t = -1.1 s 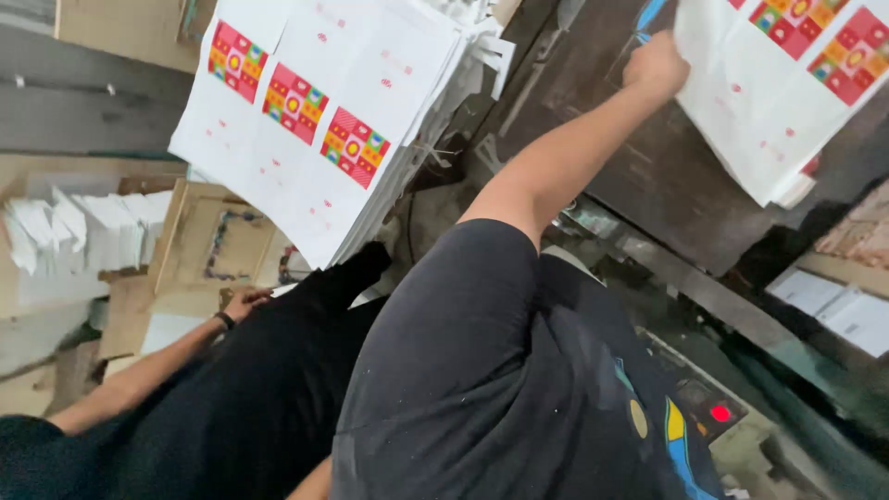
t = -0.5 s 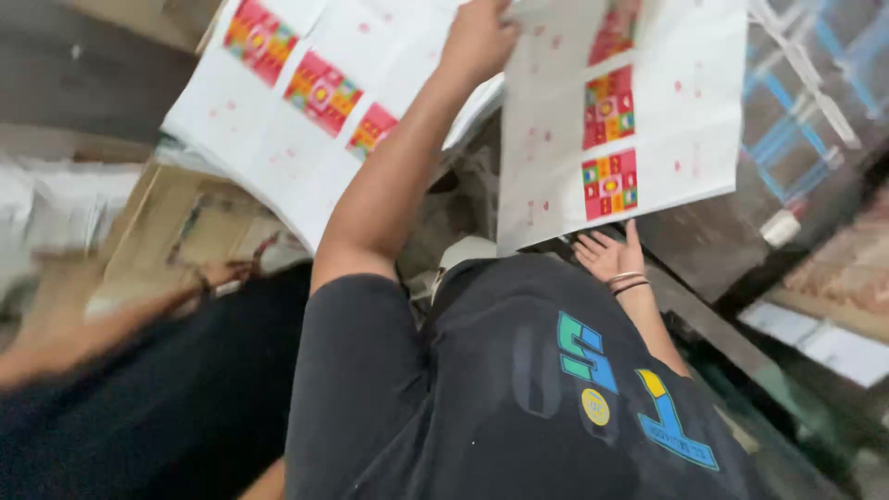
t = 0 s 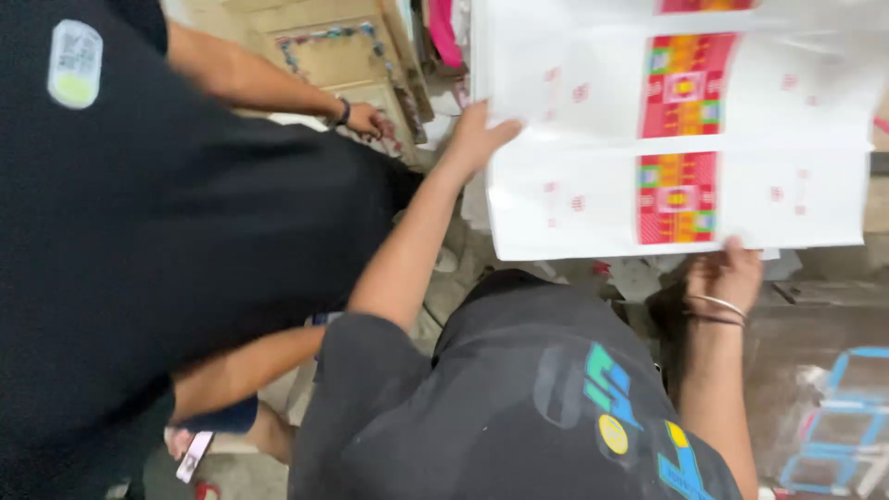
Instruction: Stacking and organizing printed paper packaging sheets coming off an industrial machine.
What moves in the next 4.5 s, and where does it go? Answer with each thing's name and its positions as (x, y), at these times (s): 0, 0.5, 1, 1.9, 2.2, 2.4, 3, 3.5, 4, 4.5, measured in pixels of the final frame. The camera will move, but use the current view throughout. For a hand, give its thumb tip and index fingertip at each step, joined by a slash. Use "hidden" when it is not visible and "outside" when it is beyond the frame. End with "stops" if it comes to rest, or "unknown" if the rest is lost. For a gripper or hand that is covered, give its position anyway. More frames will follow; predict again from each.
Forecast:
white sheet with colorful printed squares: (681, 90) (640, 68) (625, 13) hidden hidden hidden hidden hidden hidden hidden
stack of printed packaging sheets: (653, 81) (653, 81) (653, 81) (653, 81) (653, 81) (653, 81) (662, 67) (672, 48) (663, 56) (678, 46)
left hand: (527, 119)/(518, 88) (485, 98)/(472, 89) (530, 76)/(488, 35) (685, 285)/(744, 263) (619, 298)/(624, 279) (616, 264)/(616, 241) (518, 151)/(493, 146) (516, 147)/(502, 143) (491, 141)/(488, 145) (507, 155)/(498, 151)
right hand: (737, 230)/(742, 209) (804, 192)/outside (706, 301)/(743, 298) (567, 386)/(554, 389) (631, 385)/(634, 387) (695, 329)/(722, 318) (817, 138)/(860, 129) (801, 136)/(869, 119) (806, 119)/(839, 123) (827, 121)/(842, 130)

